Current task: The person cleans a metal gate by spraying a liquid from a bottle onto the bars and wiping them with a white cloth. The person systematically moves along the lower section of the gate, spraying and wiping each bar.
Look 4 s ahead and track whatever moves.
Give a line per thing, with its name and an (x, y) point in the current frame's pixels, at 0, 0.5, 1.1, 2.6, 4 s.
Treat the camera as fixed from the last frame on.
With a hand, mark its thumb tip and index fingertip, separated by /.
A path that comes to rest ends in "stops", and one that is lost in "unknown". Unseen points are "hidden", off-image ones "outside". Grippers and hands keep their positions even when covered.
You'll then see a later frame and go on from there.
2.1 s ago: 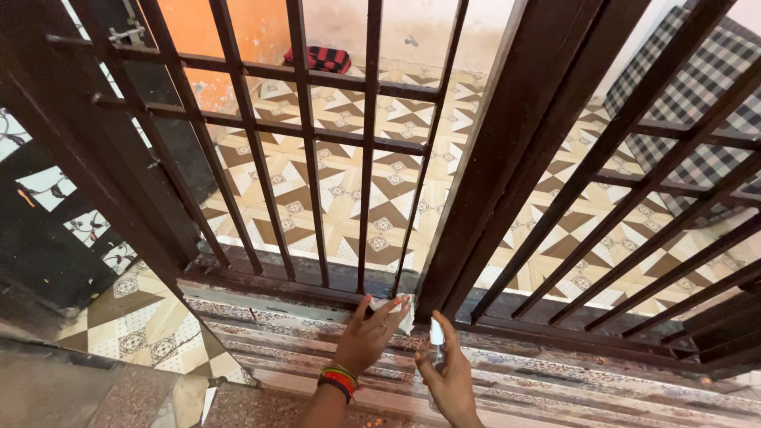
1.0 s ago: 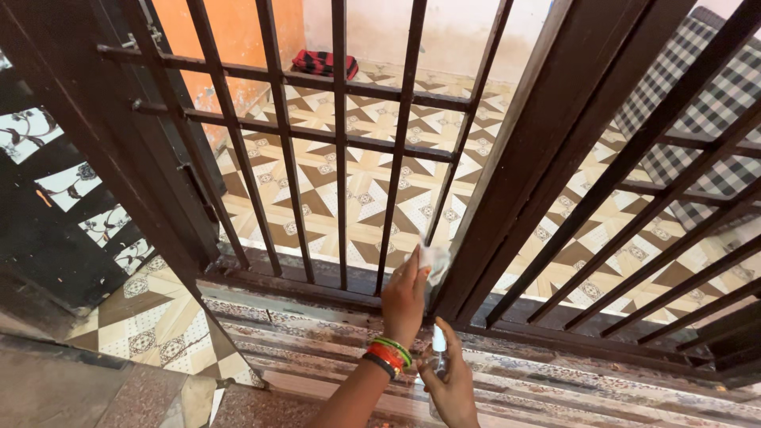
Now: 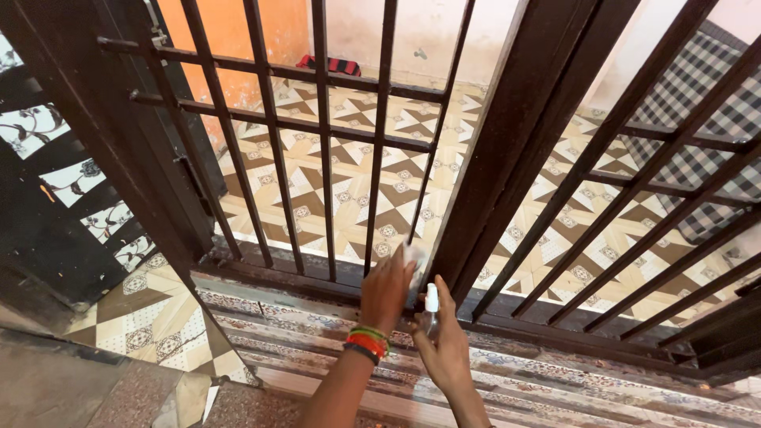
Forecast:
white cloth: (414, 258) (428, 231) (422, 291) (397, 260) (392, 277)
small clear spray bottle: (430, 310) (448, 313) (440, 314) (418, 306) (410, 311)
left hand: (415, 264)/(403, 247) (430, 239)/(415, 216) (406, 303)/(414, 275) (395, 264)/(385, 243) (382, 294)/(381, 256)
right hand: (418, 325)/(442, 276) (431, 320)/(456, 279) (423, 325)/(449, 284) (399, 314)/(435, 278) (390, 321)/(423, 285)

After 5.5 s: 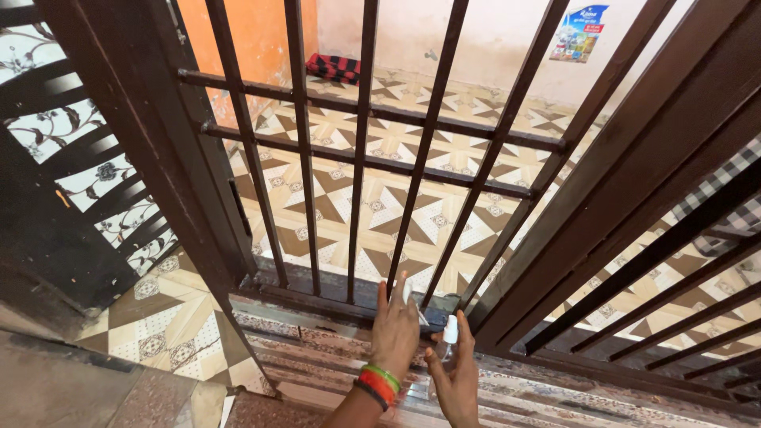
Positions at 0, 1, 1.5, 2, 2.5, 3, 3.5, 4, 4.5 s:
white cloth: (410, 297) (415, 310) (391, 287) (413, 227) (397, 298) (409, 231) (402, 290) (408, 238) (397, 293)
small clear spray bottle: (448, 341) (445, 343) (441, 342) (436, 340) (430, 342) (426, 340) (415, 334) (413, 333) (404, 336)
left hand: (412, 323)/(411, 295) (399, 323)/(413, 301) (389, 291)/(378, 266) (412, 236)/(395, 209) (389, 305)/(383, 276) (403, 236)/(391, 207) (388, 300)/(385, 270) (402, 247)/(393, 217) (383, 307)/(382, 274)
right hand: (426, 351)/(461, 313) (424, 355)/(455, 316) (420, 349)/(451, 309) (417, 350)/(446, 313) (411, 353)/(441, 308) (411, 352)/(437, 309) (400, 345)/(422, 305) (398, 342)/(416, 301) (388, 344)/(407, 304)

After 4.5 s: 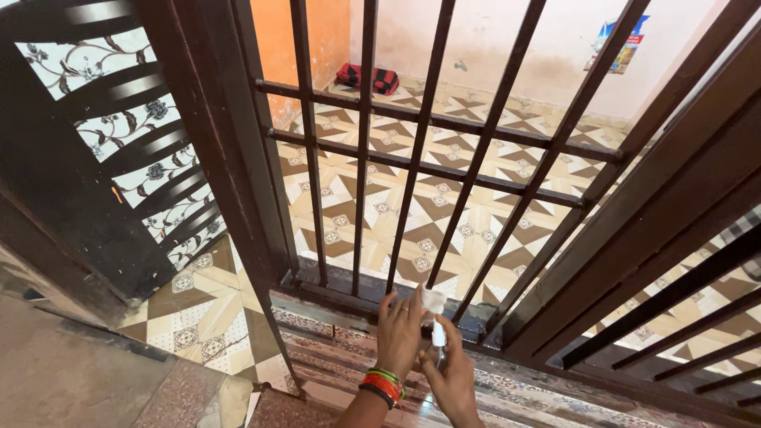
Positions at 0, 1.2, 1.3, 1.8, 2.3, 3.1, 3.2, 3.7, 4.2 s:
white cloth: (430, 302) (435, 303) (439, 284) (445, 265) (433, 308) (448, 284) (445, 289) (432, 309) (464, 220)
small clear spray bottle: (438, 346) (447, 339) (450, 339) (449, 326) (450, 330) (454, 331) (452, 330) (446, 337) (456, 332)
left hand: (416, 315)/(417, 283) (428, 304)/(426, 276) (429, 284)/(428, 257) (434, 279)/(427, 243) (424, 310)/(422, 280) (438, 292)/(428, 255) (436, 301)/(426, 264) (424, 310)/(422, 277) (454, 229)/(457, 219)
right hand: (421, 353)/(441, 314) (429, 343)/(454, 306) (434, 346)/(465, 306) (431, 333)/(454, 292) (435, 339)/(457, 300) (436, 337)/(470, 299) (435, 339)/(464, 299) (430, 345)/(453, 305) (438, 343)/(464, 302)

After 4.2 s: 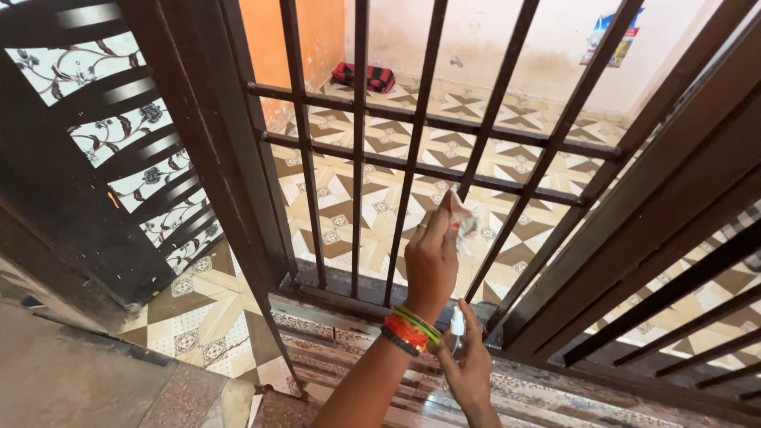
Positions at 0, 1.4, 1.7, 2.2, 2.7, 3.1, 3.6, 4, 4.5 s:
white cloth: (461, 220) (461, 257) (445, 291) (441, 263) (447, 264) (428, 301) (463, 241) (447, 273) (432, 294)
small clear spray bottle: (455, 333) (455, 338) (450, 343) (460, 342) (458, 340) (458, 345) (465, 344) stops
left hand: (452, 230)/(454, 219) (449, 268)/(445, 234) (438, 303)/(430, 266) (437, 268)/(435, 248) (438, 275)/(433, 240) (420, 311)/(419, 282) (458, 253)/(448, 218) (437, 282)/(433, 248) (426, 299)/(426, 278)
right hand: (438, 344)/(463, 303) (439, 346)/(460, 308) (435, 356)/(452, 313) (441, 347)/(464, 309) (440, 345)/(460, 308) (439, 348)/(462, 314) (444, 350)/(468, 316) (445, 347)/(475, 317) (447, 346)/(477, 315)

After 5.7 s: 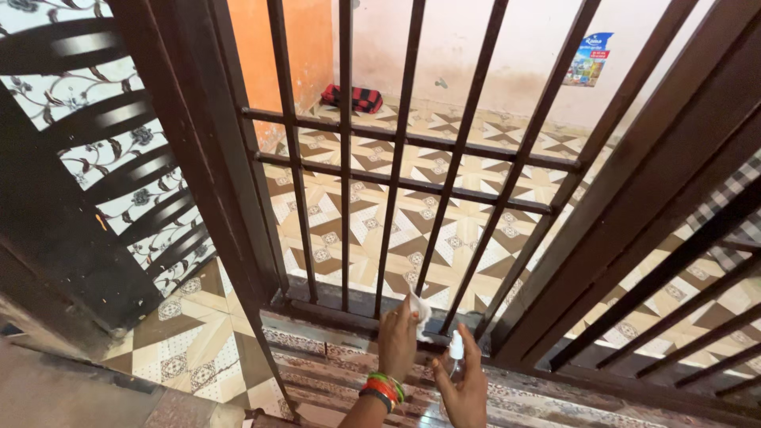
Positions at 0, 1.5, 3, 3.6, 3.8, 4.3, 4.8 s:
white cloth: (419, 313) (448, 241) (460, 230) (422, 316) (409, 315) (432, 325) (434, 312)
small clear spray bottle: (454, 357) (451, 362) (465, 362) (467, 363) (467, 365) (471, 374) (478, 376)
left hand: (416, 314)/(410, 292) (440, 246)/(442, 236) (451, 242)/(440, 213) (413, 324)/(415, 296) (403, 332)/(407, 315) (428, 350)/(434, 327) (437, 332)/(438, 317)
right hand: (435, 362)/(462, 327) (434, 370)/(458, 333) (443, 364)/(472, 333) (445, 364)/(472, 330) (446, 367)/(473, 333) (448, 376)/(475, 340) (456, 382)/(480, 344)

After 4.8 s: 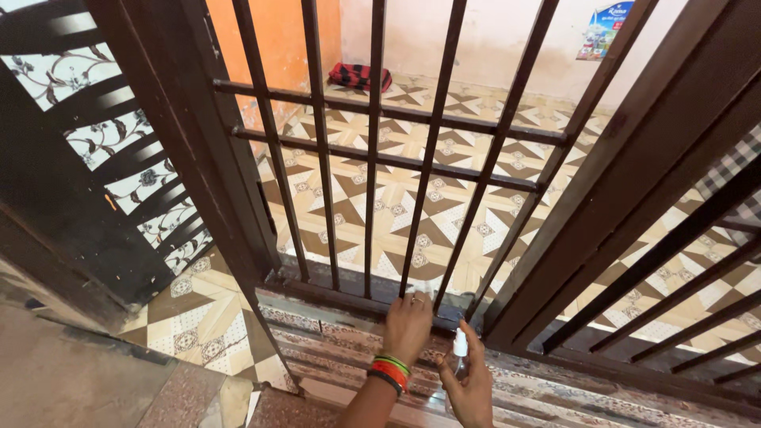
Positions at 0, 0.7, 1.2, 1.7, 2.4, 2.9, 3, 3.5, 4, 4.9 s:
white cloth: (420, 294) (378, 291) (386, 298) (359, 309) (361, 284) (364, 277) (361, 280) (366, 278) (330, 294) (306, 280)
small clear spray bottle: (459, 354) (474, 365) (448, 360) (439, 345) (374, 325) (374, 331) (374, 331) (372, 339) (371, 334) (341, 339)
left hand: (422, 312)/(424, 298) (379, 302)/(377, 285) (388, 305)/(388, 295) (351, 317)/(353, 302) (362, 305)/(362, 293) (365, 302)/(366, 286) (361, 306)/(363, 288) (369, 302)/(367, 290) (321, 308)/(327, 286) (298, 290)/(301, 270)
right hand: (438, 360)/(462, 323) (455, 373)/(475, 332) (432, 370)/(446, 330) (422, 351)/(443, 313) (365, 340)/(386, 295) (359, 342)/(384, 301) (358, 339)/(383, 302) (356, 346)/(381, 307) (354, 341)/(378, 301) (326, 349)/(346, 307)

